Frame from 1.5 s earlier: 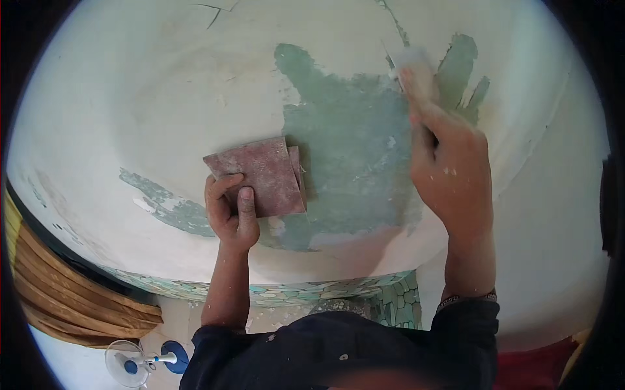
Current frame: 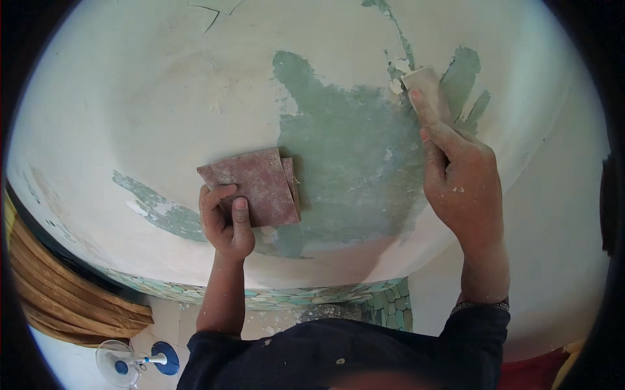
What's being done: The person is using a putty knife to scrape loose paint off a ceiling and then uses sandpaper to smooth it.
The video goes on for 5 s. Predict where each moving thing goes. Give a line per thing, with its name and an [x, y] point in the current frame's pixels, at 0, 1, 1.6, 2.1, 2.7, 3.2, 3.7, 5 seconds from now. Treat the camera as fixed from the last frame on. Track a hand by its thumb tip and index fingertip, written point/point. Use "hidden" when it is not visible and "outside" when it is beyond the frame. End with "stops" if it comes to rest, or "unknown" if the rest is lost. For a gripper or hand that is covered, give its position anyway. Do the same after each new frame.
putty knife with black and yellow handle: [436, 121] [435, 103] [433, 82] [426, 79] [432, 81] [431, 68] [440, 93] [429, 111]
right hand: [435, 138]/[413, 93] [435, 123]/[415, 78] [431, 101]/[407, 56] [425, 92]/[400, 47] [429, 84]/[404, 45] [431, 83]/[404, 40] [435, 107]/[410, 62] [430, 125]/[406, 79]

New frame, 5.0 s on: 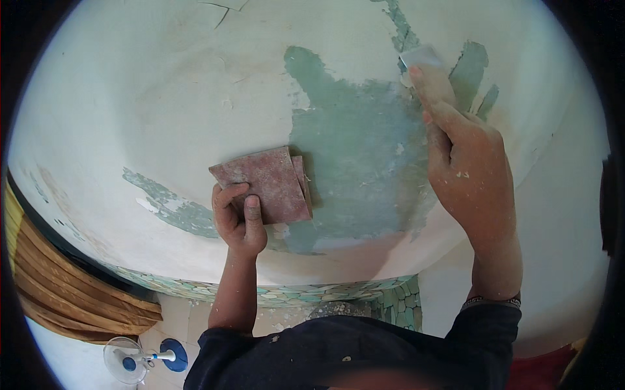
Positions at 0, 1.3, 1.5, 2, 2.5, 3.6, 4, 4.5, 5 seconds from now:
putty knife with black and yellow handle: [439, 105] [407, 39] [420, 73] [430, 82] [439, 102] [431, 89] [429, 86] [446, 102] [433, 76]
right hand: [441, 119]/[416, 74] [406, 62]/[378, 21] [417, 83]/[389, 39] [426, 92]/[399, 46] [432, 117]/[410, 71] [429, 102]/[406, 54] [423, 98]/[401, 50] [441, 111]/[416, 68] [437, 101]/[404, 54]

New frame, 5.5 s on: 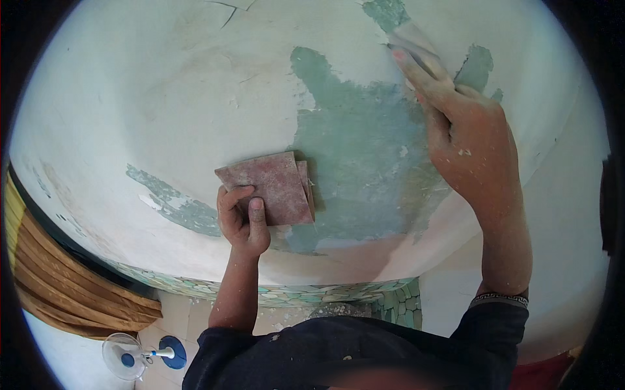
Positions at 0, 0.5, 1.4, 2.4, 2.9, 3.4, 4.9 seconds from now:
folded reddish sandpaper: [270, 188] [271, 188] [272, 188] [222, 146] [221, 150] [223, 151] [255, 163]
putty knife with black and yellow handle: [437, 84] [440, 89] [420, 72] [389, 70] [396, 74] [389, 95] [417, 95]
left hand: [257, 199]/[247, 188] [259, 198]/[251, 188] [261, 197]/[254, 186] [207, 160]/[194, 147] [210, 167]/[198, 155] [210, 169]/[198, 157] [239, 178]/[237, 160]
right hand: [441, 106]/[406, 59] [435, 99]/[399, 53] [412, 84]/[380, 37] [381, 70]/[362, 17] [384, 66]/[372, 14] [380, 82]/[371, 35] [409, 87]/[410, 39]

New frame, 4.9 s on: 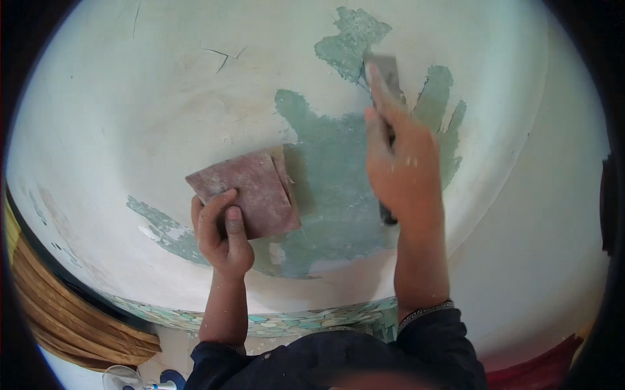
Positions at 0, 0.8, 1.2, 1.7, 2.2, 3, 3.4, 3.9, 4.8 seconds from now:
folded reddish sandpaper: [248, 193] [306, 200] [304, 203] [306, 205] [307, 206] [297, 200] [290, 205] [284, 210] [284, 212]
putty knife with black and yellow handle: [387, 119] [418, 156] [421, 159] [395, 169] [394, 171] [392, 175] [394, 187] [395, 181] [393, 176]
left hand: [234, 207]/[231, 191] [295, 212]/[293, 198] [294, 213]/[292, 200] [298, 215]/[296, 202] [293, 214]/[295, 203] [285, 212]/[284, 200] [277, 216]/[275, 204] [272, 222]/[268, 210] [276, 227]/[268, 216]
right hand: [379, 112]/[377, 69] [412, 167]/[408, 124] [417, 166]/[413, 125] [392, 168]/[384, 129] [385, 176]/[378, 136] [385, 180]/[382, 139] [386, 184]/[382, 146] [388, 181]/[379, 141] [388, 179]/[382, 140]

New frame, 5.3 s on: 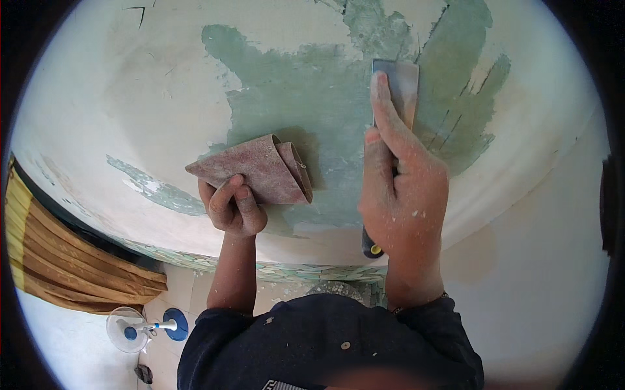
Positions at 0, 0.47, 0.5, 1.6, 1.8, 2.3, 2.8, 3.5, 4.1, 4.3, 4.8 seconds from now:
putty knife with black and yellow handle: [391, 138] [392, 142] [390, 147] [413, 104] [419, 98] [434, 94] [416, 97] [420, 177] [400, 163] [388, 158] [377, 140]
left hand: [242, 187]/[236, 177] [243, 188]/[238, 179] [243, 188]/[239, 179] [246, 187]/[241, 182] [245, 189]/[241, 183] [243, 186]/[240, 179] [241, 188]/[237, 180] [241, 185]/[239, 177] [246, 179]/[244, 165] [245, 176]/[245, 162] [245, 186]/[242, 173]
right hand: [382, 139]/[374, 86] [383, 137]/[379, 83] [383, 138]/[378, 85] [403, 99]/[398, 43] [407, 88]/[401, 32] [415, 93]/[411, 34] [405, 89]/[399, 34] [414, 180]/[443, 128] [387, 167]/[405, 111] [382, 155]/[387, 99] [368, 138]/[366, 91]

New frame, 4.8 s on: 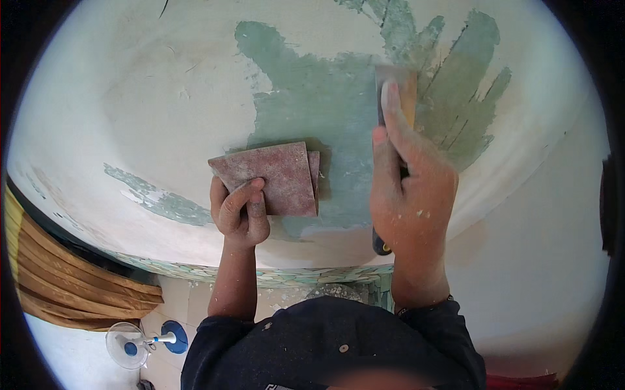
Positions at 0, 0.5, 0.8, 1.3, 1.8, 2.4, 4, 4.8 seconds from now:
folded reddish sandpaper: [270, 179] [268, 181] [267, 181] [268, 179] [266, 179] [269, 178] [269, 182] [242, 172]
putty knife with black and yellow handle: [394, 144] [396, 159] [397, 157] [406, 135] [390, 157] [393, 100] [379, 80] [410, 81]
left hand: [258, 192]/[255, 179] [255, 196]/[256, 185] [255, 196]/[254, 185] [255, 194]/[253, 182] [254, 193]/[252, 181] [256, 192]/[253, 180] [257, 194]/[254, 183] [231, 181]/[229, 169]
right hand: [385, 142]/[385, 99] [390, 146]/[391, 100] [389, 145]/[389, 100] [393, 132]/[393, 87] [382, 139]/[380, 93] [382, 97]/[374, 45] [365, 73]/[345, 19] [403, 75]/[378, 25]

